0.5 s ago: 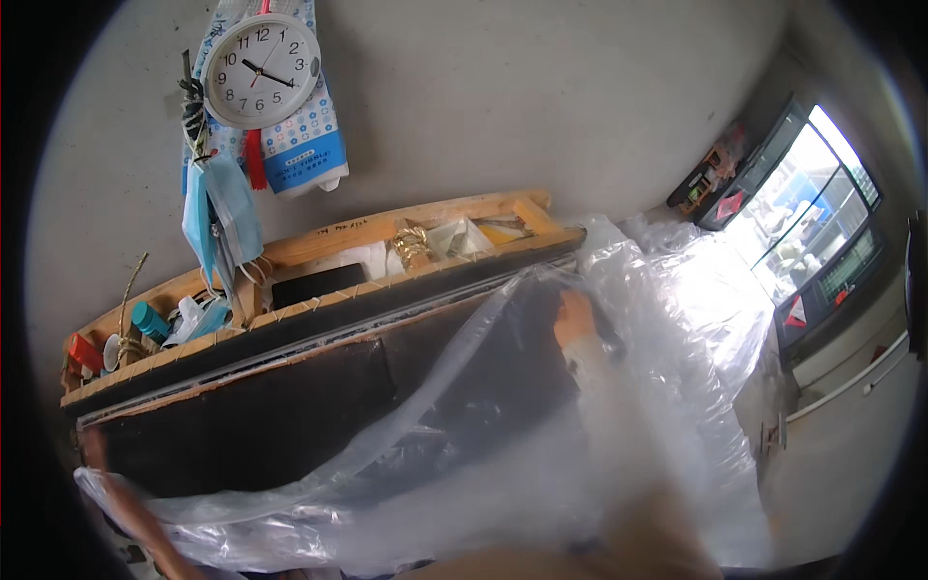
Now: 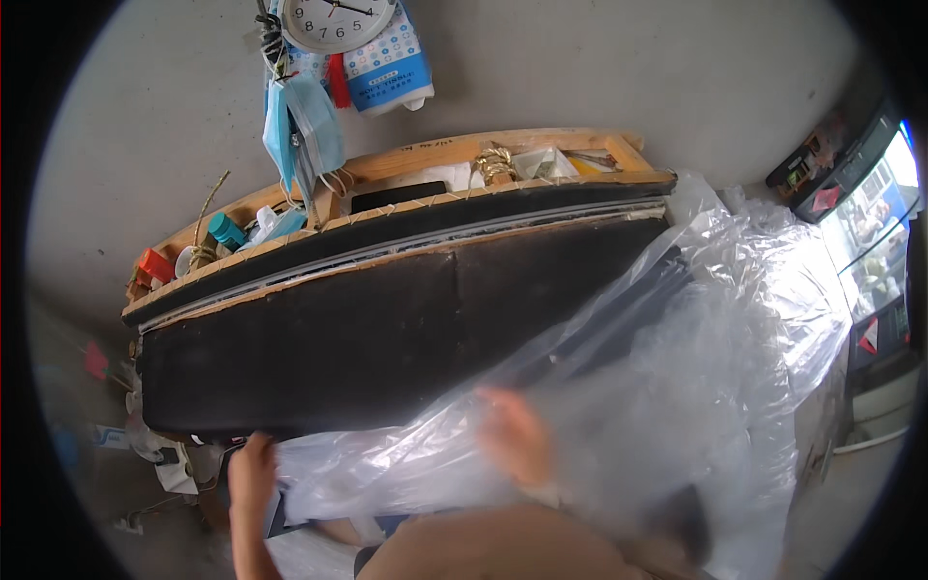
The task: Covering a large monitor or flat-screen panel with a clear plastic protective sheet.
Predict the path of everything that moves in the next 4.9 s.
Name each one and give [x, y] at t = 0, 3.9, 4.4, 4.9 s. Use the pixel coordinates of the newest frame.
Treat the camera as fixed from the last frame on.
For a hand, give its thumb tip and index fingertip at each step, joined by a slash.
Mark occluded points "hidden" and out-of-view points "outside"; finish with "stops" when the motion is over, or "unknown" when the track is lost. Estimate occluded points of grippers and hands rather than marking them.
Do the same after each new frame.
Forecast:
clear plastic sheet: [558, 420] [508, 406] [496, 394] [495, 424]
right hand: [481, 431]/[479, 397] [663, 313]/[676, 290] [646, 301]/[664, 277] [670, 270]/[673, 263]

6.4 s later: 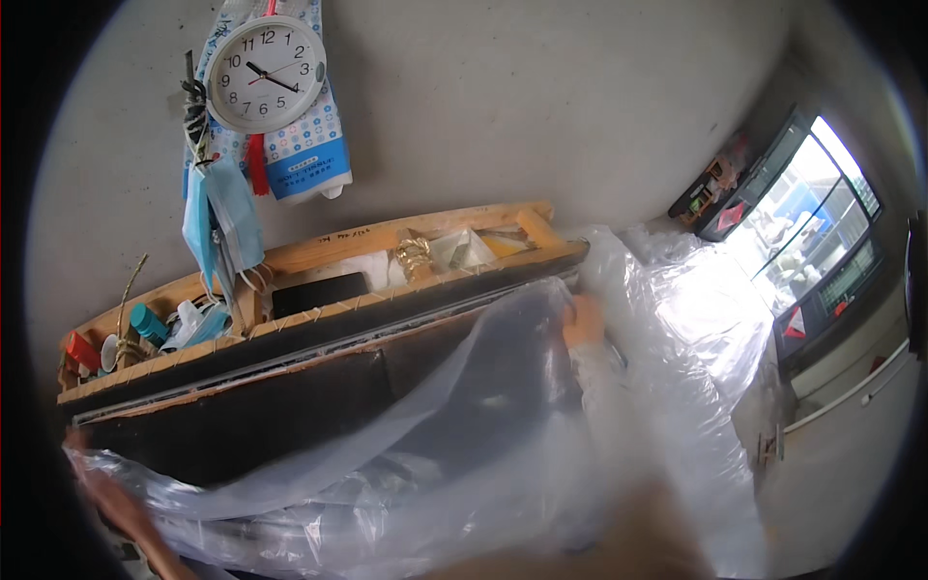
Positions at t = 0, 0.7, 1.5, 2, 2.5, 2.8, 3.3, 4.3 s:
clear plastic sheet: [450, 471] [474, 529] [458, 490] [463, 499] [474, 458] [481, 472] [321, 494] [263, 508]
left hand: [161, 477]/[149, 455] [439, 445]/[438, 436] [192, 487]/[198, 471] [133, 531]/[127, 524] [127, 496]/[121, 488] [105, 479]/[102, 473] [125, 465]/[131, 479] [121, 455]/[131, 462]
right hand: [575, 308]/[580, 296] [525, 454]/[532, 448] [604, 464]/[600, 421] [599, 349]/[615, 329] [626, 374]/[634, 359] [626, 383]/[634, 364] [417, 461]/[391, 430] [250, 443]/[264, 438]

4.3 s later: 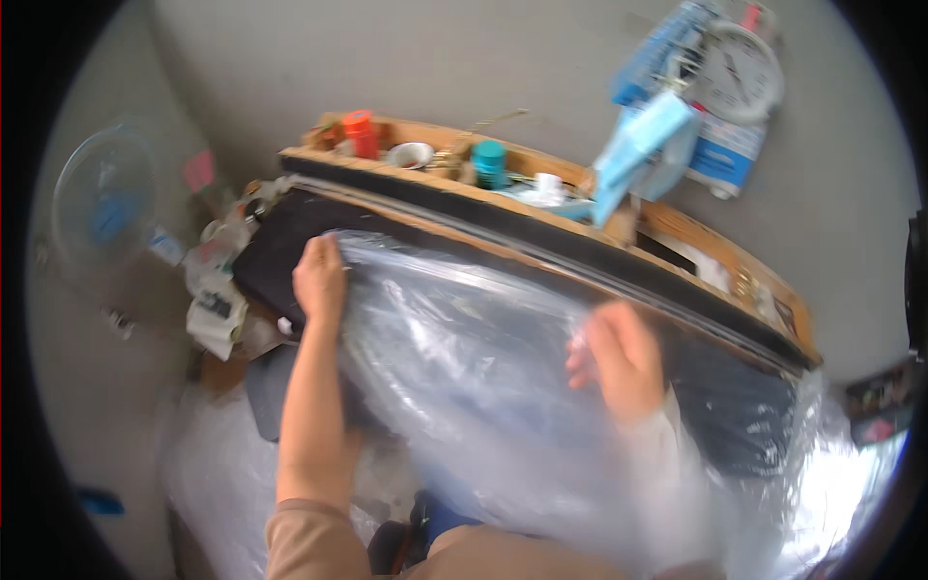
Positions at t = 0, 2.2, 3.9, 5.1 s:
clear plastic sheet: [493, 384] [530, 500] [589, 442] [441, 505]
right hand: [588, 325]/[589, 329] [787, 425]/[794, 419] [794, 406]/[810, 397] [364, 499]/[344, 475]

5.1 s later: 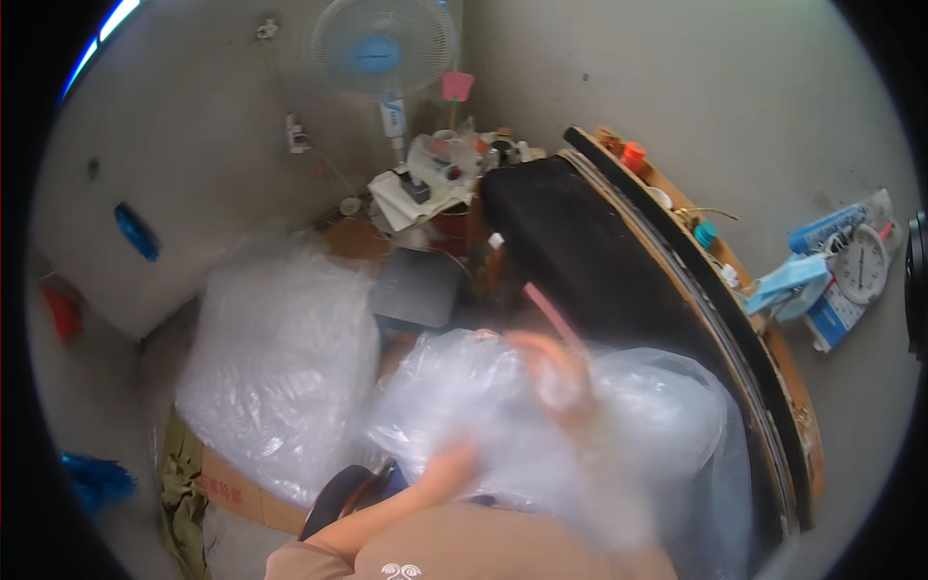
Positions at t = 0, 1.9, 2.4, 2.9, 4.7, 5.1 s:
clear plastic sheet: [529, 428] hidden [399, 284] [225, 223] [286, 374] [286, 374]
left hand: [482, 473]/[468, 445] [253, 251]/[254, 252] [301, 287]/[309, 300] [240, 171]/[251, 178] [294, 491]/[284, 513] [368, 536]/[369, 545]

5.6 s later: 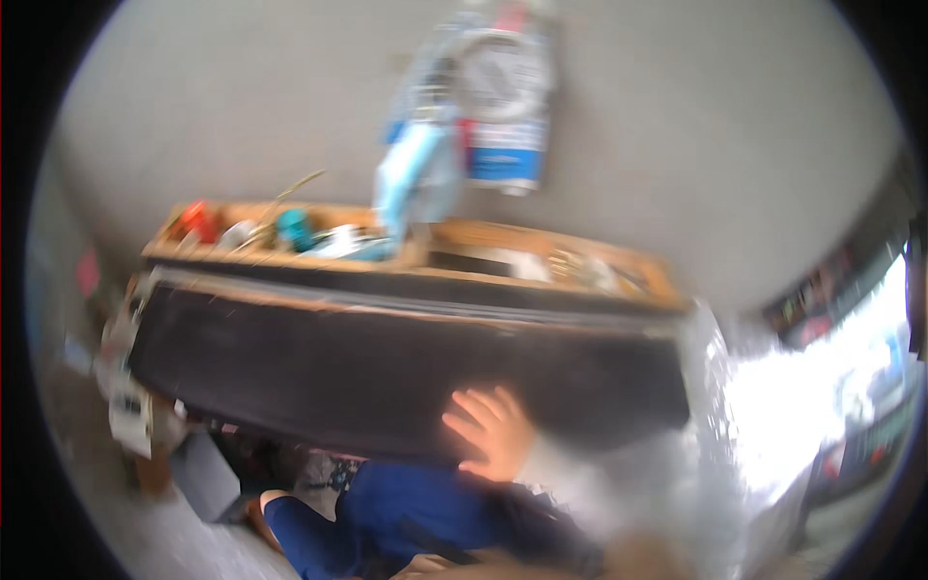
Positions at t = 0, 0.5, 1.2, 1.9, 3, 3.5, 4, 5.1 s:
long clear plastic sheet: [754, 420] [754, 420] [701, 467] [769, 440] [554, 391] [653, 412] [676, 454] [692, 436]
left hand: [340, 578]/[335, 569] [391, 395]/[385, 391] [388, 397]/[376, 392] [643, 426]/[641, 417] [242, 337]/[240, 333] [231, 355]/[209, 336] [325, 360]/[291, 325] [331, 353]/[303, 330]
right hand: [463, 460]/[451, 418] [539, 462]/[541, 456] [709, 513]/[718, 500] [627, 445]/[634, 435] [601, 408]/[612, 387] [577, 443]/[593, 408] [657, 455]/[663, 441] [606, 517]/[602, 518]

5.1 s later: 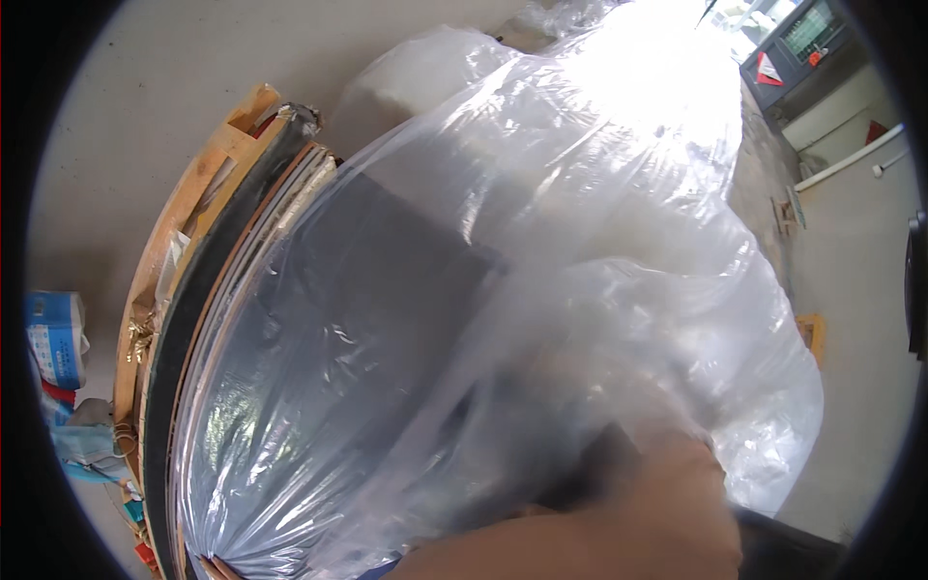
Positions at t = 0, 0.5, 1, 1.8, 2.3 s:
long clear plastic sheet: [493, 304] [588, 299] [704, 435] [416, 551] outside
right hand: [557, 357]/[557, 355] [857, 305]/[892, 313] [852, 372]/[849, 340] outside unknown

